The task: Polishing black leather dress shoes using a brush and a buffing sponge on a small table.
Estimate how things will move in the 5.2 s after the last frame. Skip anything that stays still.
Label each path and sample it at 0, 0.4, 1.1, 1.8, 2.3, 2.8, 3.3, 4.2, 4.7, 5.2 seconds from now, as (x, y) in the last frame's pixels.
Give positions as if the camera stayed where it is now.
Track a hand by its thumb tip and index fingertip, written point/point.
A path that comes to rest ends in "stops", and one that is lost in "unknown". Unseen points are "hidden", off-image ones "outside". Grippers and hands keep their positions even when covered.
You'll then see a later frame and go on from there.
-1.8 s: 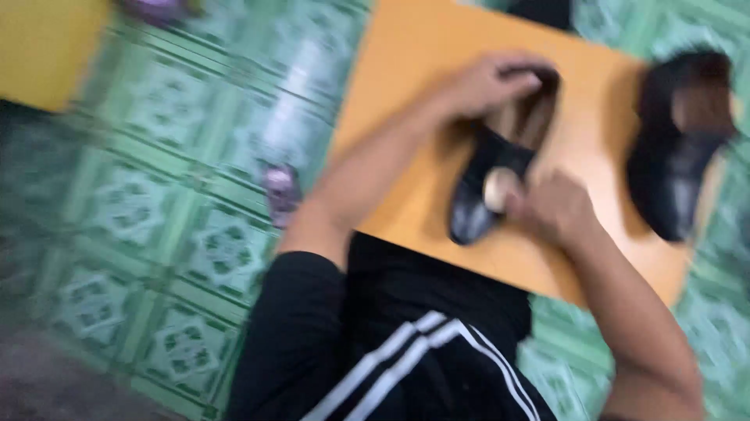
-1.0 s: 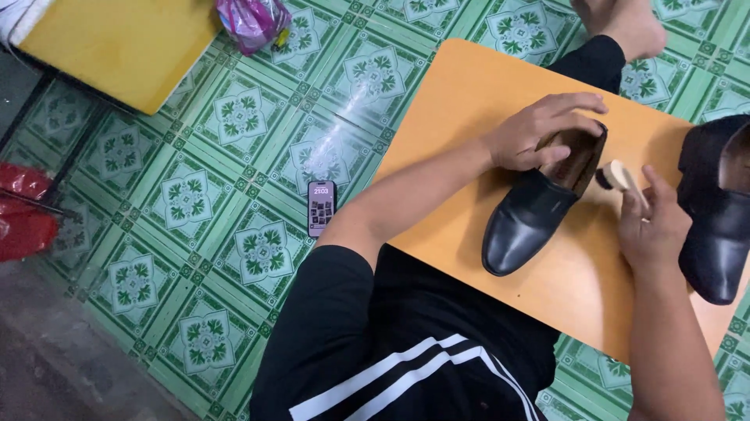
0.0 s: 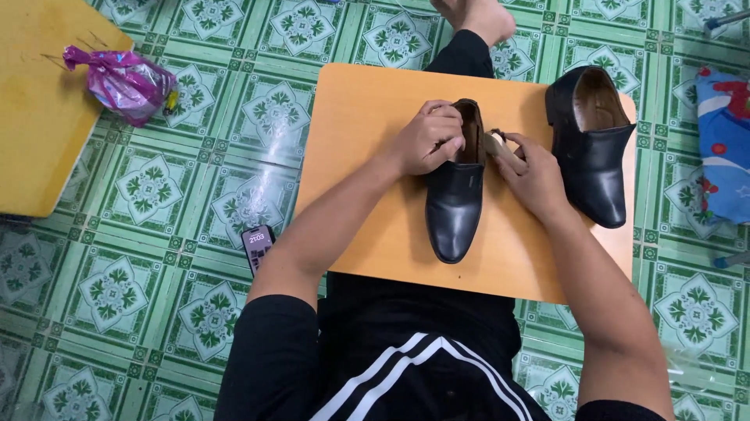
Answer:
right hand: (496, 162)/(505, 136) (499, 168)/(510, 134) (497, 168)/(509, 133) (496, 167)/(509, 132) (500, 168)/(511, 133) (505, 153)/(513, 125) (494, 172)/(507, 131) (498, 160)/(513, 156) stops

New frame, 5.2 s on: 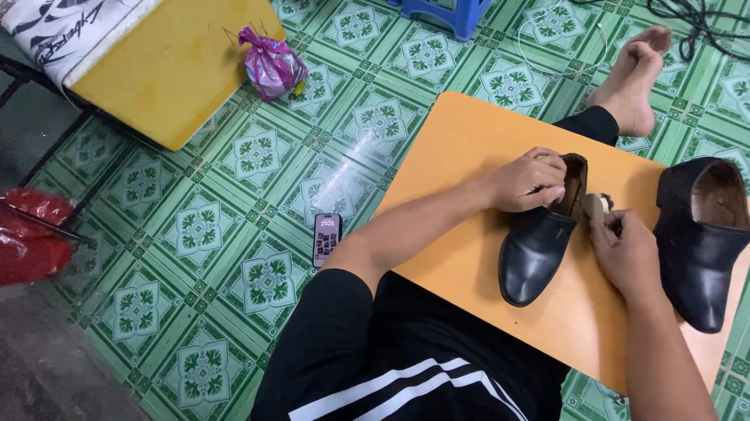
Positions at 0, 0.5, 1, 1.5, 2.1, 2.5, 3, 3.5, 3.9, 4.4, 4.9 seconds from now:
black leather dress shoe: (543, 230) (546, 229) (548, 227) (562, 235) (577, 180) (549, 214) (543, 216) (541, 213) (537, 214) (534, 219) (524, 220)
small wooden shoe brush: (598, 208) (598, 207) (598, 205) (619, 210) (611, 176) (531, 248) (571, 227) (572, 229) (527, 263) (552, 250) (525, 277)
left hand: (558, 191)/(548, 202) (562, 188)/(551, 200) (572, 185)/(554, 194) (581, 229)/(572, 217) (595, 157)/(602, 160) (558, 201)/(536, 202) (553, 200)/(553, 201) (551, 195)/(543, 198) (545, 193)/(544, 197) (548, 198)/(534, 202) (537, 201)/(528, 204)
right hand: (595, 226)/(610, 226) (595, 227)/(612, 225) (598, 225)/(610, 221) (621, 227)/(634, 208) (622, 186)/(630, 179) (551, 252)/(547, 242) (569, 244)/(570, 230) (569, 252)/(563, 243) (541, 272)/(532, 259) (546, 270)/(547, 253) (532, 287)/(531, 263)

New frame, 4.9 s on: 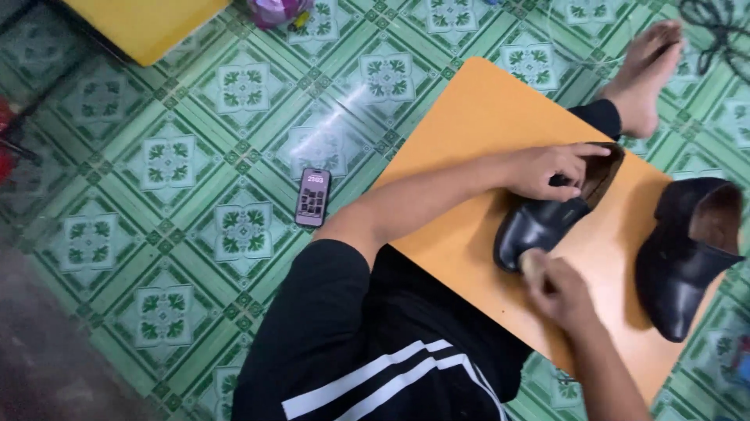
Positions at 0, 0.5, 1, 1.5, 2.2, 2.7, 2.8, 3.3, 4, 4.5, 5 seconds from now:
black leather dress shoe: (554, 210) (550, 209) (552, 207) (554, 209) (551, 209) (552, 209) (552, 209) (547, 214) (575, 196) (583, 215) (570, 210)
small wooden shoe brush: (533, 265) (563, 258) (559, 251) (540, 257) (551, 256) (544, 254) (520, 269) (539, 262) (608, 225) (618, 245) (609, 240)
left hand: (575, 194)/(563, 194) (572, 194)/(559, 194) (579, 190)/(567, 189) (576, 193)/(558, 191) (576, 193)/(558, 191) (575, 194)/(557, 190) (576, 195)/(558, 191) (570, 197)/(551, 195) (602, 191)/(590, 188) (596, 196)/(580, 192) (597, 195)/(570, 191)
right hand: (538, 277)/(543, 253) (554, 277)/(563, 244) (551, 274)/(567, 244) (536, 275)/(543, 249) (543, 277)/(553, 249) (536, 280)/(552, 273) (517, 288)/(530, 273) (536, 281)/(543, 255) (596, 261)/(613, 224) (592, 262)/(610, 226) (593, 257)/(616, 223)

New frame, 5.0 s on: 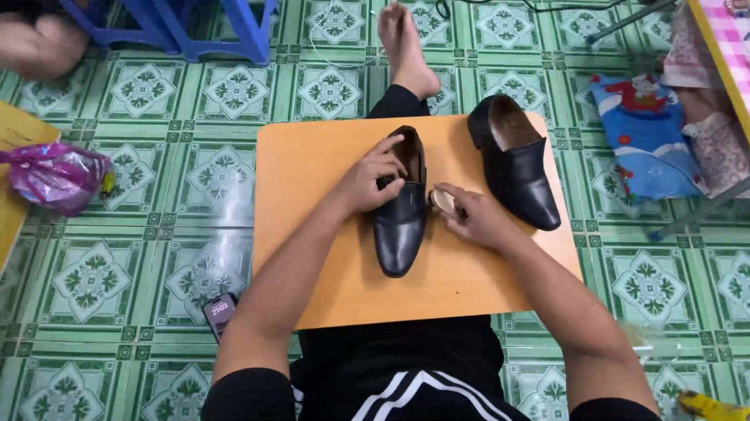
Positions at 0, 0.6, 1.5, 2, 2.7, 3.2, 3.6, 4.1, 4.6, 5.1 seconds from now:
black leather dress shoe: (401, 202) (400, 203) (398, 203) (398, 205) (396, 204) (394, 212) (390, 209) (388, 208) (405, 174) (405, 178)
small wooden shoe brush: (444, 201) (443, 203) (441, 202) (412, 193) (409, 188) (399, 246) (401, 209) (389, 245) (421, 175) (419, 194)
left hand: (406, 181)/(392, 188) (404, 183)/(393, 190) (404, 183)/(392, 189) (402, 182)/(393, 190) (399, 176)/(393, 186) (396, 186)/(393, 194) (391, 187)/(388, 193) (393, 185)/(388, 192) (393, 153)/(391, 157) (389, 172)/(391, 168)
right hand: (446, 220)/(438, 187) (444, 220)/(438, 189) (443, 219)/(436, 187) (419, 208)/(410, 186) (410, 208)/(410, 198) (409, 247)/(395, 234) (410, 220)/(401, 208) (407, 247)/(398, 241) (428, 188)/(424, 165) (430, 203)/(424, 183)

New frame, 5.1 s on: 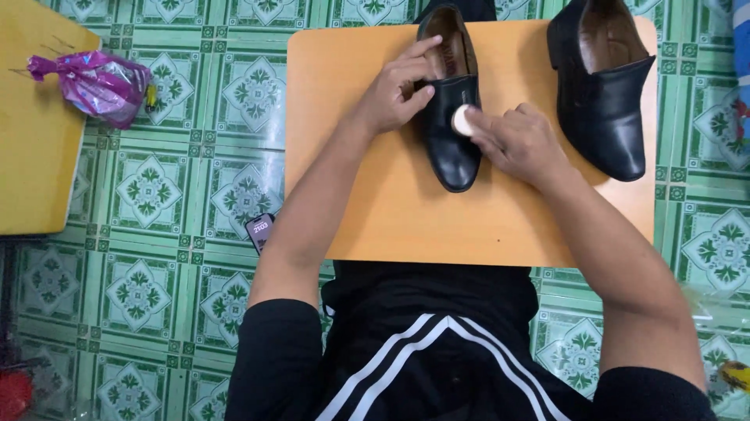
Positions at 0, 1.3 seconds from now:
small wooden shoe brush: (466, 120) (471, 104)

